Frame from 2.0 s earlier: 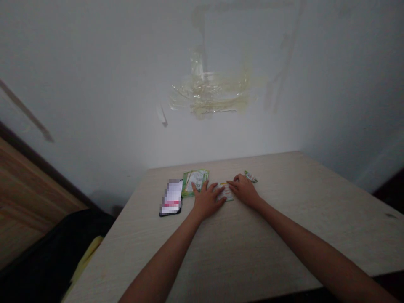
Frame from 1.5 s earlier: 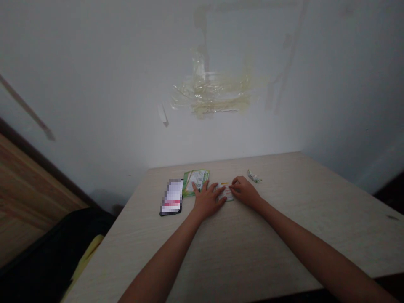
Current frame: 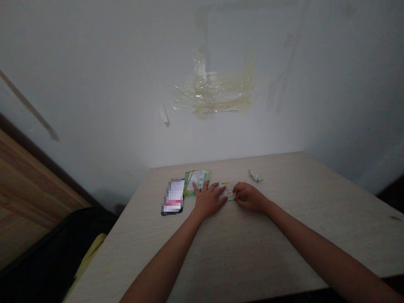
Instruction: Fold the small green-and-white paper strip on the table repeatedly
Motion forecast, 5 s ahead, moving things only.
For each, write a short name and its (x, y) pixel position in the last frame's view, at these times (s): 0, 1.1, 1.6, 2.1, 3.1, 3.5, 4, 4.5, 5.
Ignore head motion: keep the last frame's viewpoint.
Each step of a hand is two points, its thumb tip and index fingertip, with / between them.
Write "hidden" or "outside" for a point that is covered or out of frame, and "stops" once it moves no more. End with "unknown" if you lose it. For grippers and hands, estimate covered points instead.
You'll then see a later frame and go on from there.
right hand: (237, 199)/(236, 204) (236, 193)/(233, 195) (234, 192)/(234, 194) (232, 188)/(232, 189) (232, 185)/(229, 182) (233, 185)/(231, 184) (233, 187)/(231, 187) (233, 189)/(231, 190) (235, 193)/(233, 195)

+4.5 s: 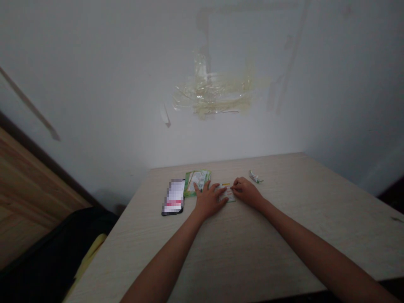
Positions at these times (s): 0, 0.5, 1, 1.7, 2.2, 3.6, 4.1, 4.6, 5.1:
right hand: (233, 189)/(231, 191) (235, 194)/(234, 196) (238, 199)/(235, 202) (239, 202)/(237, 206) (236, 197)/(234, 199) (232, 186)/(229, 184) (233, 188)/(229, 183) (234, 203)/(228, 195) (232, 200)/(228, 195)

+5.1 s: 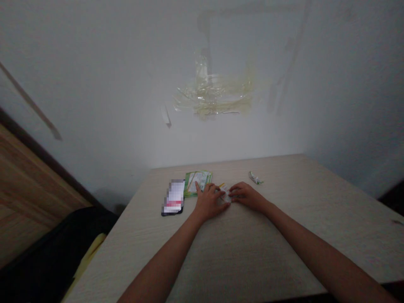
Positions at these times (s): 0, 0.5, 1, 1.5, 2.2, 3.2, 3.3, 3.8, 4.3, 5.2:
left hand: (229, 205)/(226, 194) (229, 204)/(227, 194) (226, 198)/(226, 196) (228, 201)/(225, 191) (227, 201)/(224, 188) (229, 203)/(228, 193) (229, 203)/(228, 192) (228, 200)/(228, 193) (226, 198)/(227, 193) (224, 193)/(224, 186)
right hand: (232, 201)/(228, 196) (232, 200)/(228, 196) (231, 203)/(229, 198) (232, 196)/(227, 193) (238, 191)/(234, 189) (235, 199)/(229, 193) (235, 201)/(229, 193) (235, 201)/(230, 194) (234, 200)/(231, 195) (234, 189)/(233, 184)

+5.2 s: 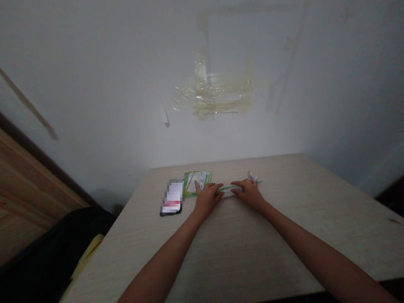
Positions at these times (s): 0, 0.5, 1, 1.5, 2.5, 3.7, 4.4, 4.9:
left hand: (223, 193)/(223, 185) (224, 195)/(225, 194) (222, 196)/(226, 193) (223, 196)/(226, 193) (225, 200)/(228, 201) (223, 197)/(225, 197) stops
right hand: (233, 189)/(232, 184) (232, 190)/(232, 190) (233, 193)/(230, 190) (233, 193)/(229, 192) (233, 192)/(228, 189) stops

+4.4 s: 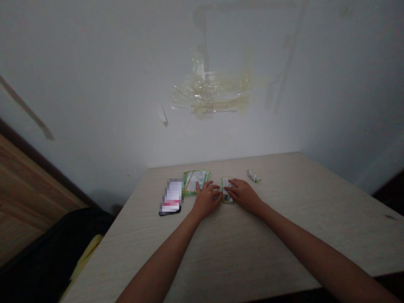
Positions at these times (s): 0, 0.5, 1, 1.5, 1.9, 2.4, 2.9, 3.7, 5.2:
left hand: (221, 196)/(223, 195) (221, 196)/(223, 196) (221, 197)/(223, 196) (225, 198)/(226, 194) (224, 193)/(224, 191) (225, 194)/(225, 190) (225, 194)/(226, 189) stops

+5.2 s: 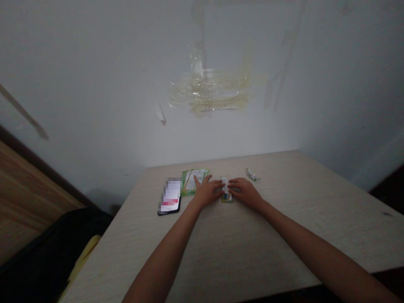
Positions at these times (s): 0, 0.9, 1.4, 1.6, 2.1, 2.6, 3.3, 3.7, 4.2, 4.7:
right hand: (229, 190)/(227, 187) (229, 191)/(227, 187) (229, 191)/(228, 188) (230, 190)/(229, 190) (232, 188)/(231, 190) (232, 187)/(231, 188) (232, 195)/(236, 201) (231, 201)/(237, 206) (232, 203)/(238, 208) (234, 191)/(236, 197)

